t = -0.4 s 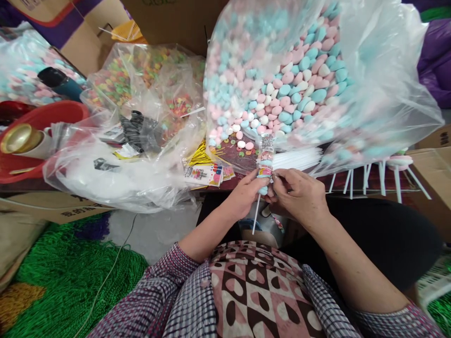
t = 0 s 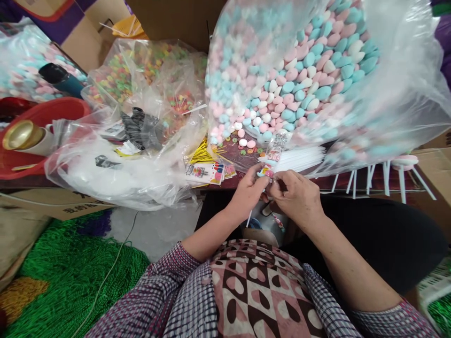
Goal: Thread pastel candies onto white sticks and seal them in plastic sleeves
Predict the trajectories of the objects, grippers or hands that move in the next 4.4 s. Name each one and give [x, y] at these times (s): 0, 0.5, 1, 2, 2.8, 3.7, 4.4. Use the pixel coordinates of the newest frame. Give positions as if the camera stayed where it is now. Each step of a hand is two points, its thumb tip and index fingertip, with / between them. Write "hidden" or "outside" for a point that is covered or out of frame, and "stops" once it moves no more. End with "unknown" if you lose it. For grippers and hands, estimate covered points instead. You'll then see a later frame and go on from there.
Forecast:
pastel candy skewer: [263, 184] [266, 184] [267, 178] [269, 182] [273, 179] [275, 185] [275, 181]
printed clear plastic sleeve: [273, 155] [276, 155] [277, 156] [277, 160] [286, 161] [288, 160] [282, 154]
left hand: [272, 176]/[270, 165] [275, 180]/[277, 168] [273, 180]/[274, 162] [273, 177]/[273, 163] [277, 181]/[278, 169] [279, 182]/[279, 171] [282, 182]/[275, 170]
right hand: [275, 180]/[274, 184] [280, 180]/[277, 183] [276, 180]/[274, 172] [280, 179]/[277, 180] [282, 187]/[281, 190] [286, 190]/[284, 189] [285, 182]/[283, 179]

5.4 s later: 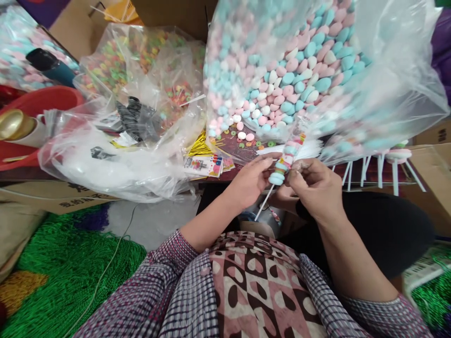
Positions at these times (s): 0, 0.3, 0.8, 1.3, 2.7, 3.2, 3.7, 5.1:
pastel candy skewer: [280, 170] [277, 173] [269, 175] [269, 176] [264, 163] [265, 162] [261, 167] [274, 151]
printed clear plastic sleeve: [292, 149] [279, 153] [268, 153] [266, 152] [253, 146] [251, 145] [252, 146] [270, 141]
left hand: [279, 159]/[283, 157] [279, 163]/[280, 156] [275, 162]/[272, 159] [275, 163]/[271, 160] [274, 148]/[273, 152] [270, 146]/[271, 149] [269, 148]/[270, 154] [281, 171]/[269, 172]
right hand: [289, 172]/[290, 172] [286, 175]/[287, 175] [283, 174]/[278, 172] [283, 175]/[279, 175] unknown

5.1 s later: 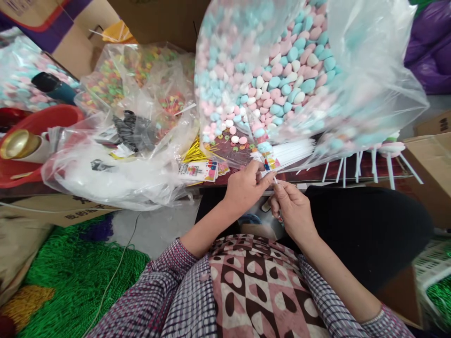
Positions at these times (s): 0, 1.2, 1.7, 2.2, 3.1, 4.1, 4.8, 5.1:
pastel candy skewer: [266, 153] [260, 153] [264, 154] [269, 156] [264, 156] [293, 171] [277, 167] [253, 156]
printed clear plastic sleeve: [261, 144] [256, 143] [261, 148] [267, 149] [262, 151] [297, 163] [281, 162] [257, 151]
left hand: [273, 172]/[263, 174] [267, 168]/[262, 168] [271, 181]/[271, 187] [275, 182]/[274, 186] [272, 164]/[281, 163] [294, 191]/[288, 208] [272, 181]/[272, 196] [248, 171]/[246, 178]
right hand: [275, 184]/[268, 183] [266, 190]/[260, 185] [272, 187]/[269, 198] [276, 184]/[272, 172] [271, 186]/[263, 185] [306, 166]/[287, 155] [278, 163]/[282, 159] [245, 148]/[253, 144]

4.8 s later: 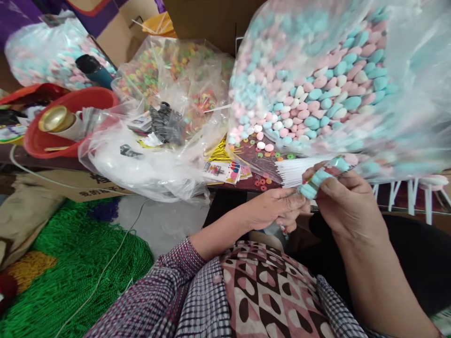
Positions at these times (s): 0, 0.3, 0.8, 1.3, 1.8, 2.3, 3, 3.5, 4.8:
pastel candy skewer: [317, 181] [287, 165] [191, 136] [191, 138] [196, 138] [192, 140] [205, 139] [239, 148] [271, 155]
printed clear plastic sleeve: [323, 177] [293, 161] [190, 130] [190, 133] [195, 132] [191, 134] [205, 134] [240, 143] [273, 150]
gold twist tie: hidden hidden hidden hidden hidden hidden [245, 145] [249, 161] [266, 173]
left hand: [310, 195]/[304, 210] [277, 179]/[273, 186] [196, 144]/[202, 156] [198, 146]/[204, 157] [202, 146]/[209, 157] [197, 148]/[204, 159] [210, 149]/[216, 159] [246, 162]/[239, 170] [264, 164]/[263, 180]
right hand: [323, 178]/[323, 173] [283, 156]/[290, 153] [224, 156]/[225, 161] [229, 151]/[231, 160] [238, 146]/[236, 153] [230, 153]/[230, 159] [250, 146]/[248, 153] [250, 164]/[249, 169] [270, 173]/[269, 178]

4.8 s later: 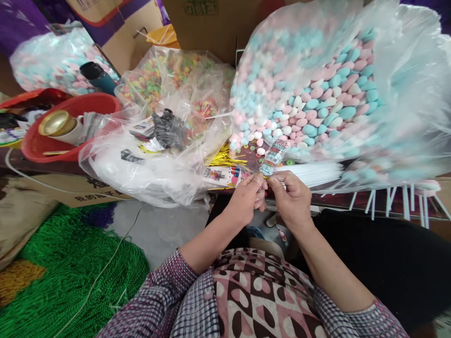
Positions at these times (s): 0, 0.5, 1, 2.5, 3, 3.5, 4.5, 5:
pastel candy skewer: [272, 161] [282, 164] [276, 201] [303, 204] [387, 281] [441, 330] hidden hidden
printed clear plastic sleeve: [274, 157] [284, 159] [275, 205] [303, 206] [384, 283] [436, 333] hidden hidden
gold twist tie: [267, 178] [275, 182] [288, 172] hidden hidden hidden hidden hidden
printed clear plastic sleeve: hidden hidden hidden [224, 172] [224, 172] [224, 172] [228, 173] [289, 188]
left hand: [266, 170]/[264, 186] [277, 179]/[273, 189] [272, 210]/[290, 194] [285, 214]/[304, 222] [233, 174]/[234, 171] [229, 167]/[224, 166] [230, 163]/[230, 165] [286, 193]/[286, 183]
right hand: [271, 178]/[270, 184] [276, 181]/[278, 189] [291, 177]/[286, 180] [323, 182]/[315, 187] unknown

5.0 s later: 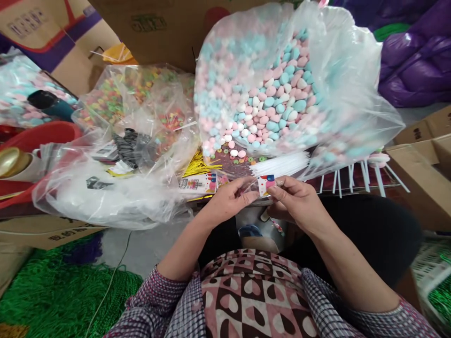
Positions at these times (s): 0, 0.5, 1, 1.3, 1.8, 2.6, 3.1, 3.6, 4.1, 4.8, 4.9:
printed clear plastic sleeve: [262, 186] [266, 192] [265, 196] [272, 196] [277, 192] [264, 174] [265, 183] [266, 187] [266, 190] [271, 197] [272, 198]
pastel candy skewer: [380, 158] [380, 158] [380, 158] [380, 158] [378, 151] [416, 133] [335, 181] [318, 186] [336, 184] [316, 197] [314, 198]
left hand: [257, 193]/[258, 183] [267, 193]/[257, 201] [265, 192]/[256, 199] [270, 190]/[264, 199] [273, 186]/[266, 196] [256, 176]/[254, 183] [247, 182]/[251, 188] [248, 184]/[252, 190] [249, 186]/[251, 192] [258, 191]/[260, 196] [259, 190]/[261, 195]
right hand: [267, 187]/[268, 190] [269, 190]/[270, 197] [278, 181]/[280, 198] [296, 175]/[301, 200] [394, 164]/[381, 167] [416, 172]/[400, 171] [375, 199]/[366, 197] [369, 200]/[357, 198] [380, 204]/[373, 203] [373, 208]/[363, 208] [370, 209]/[363, 208]

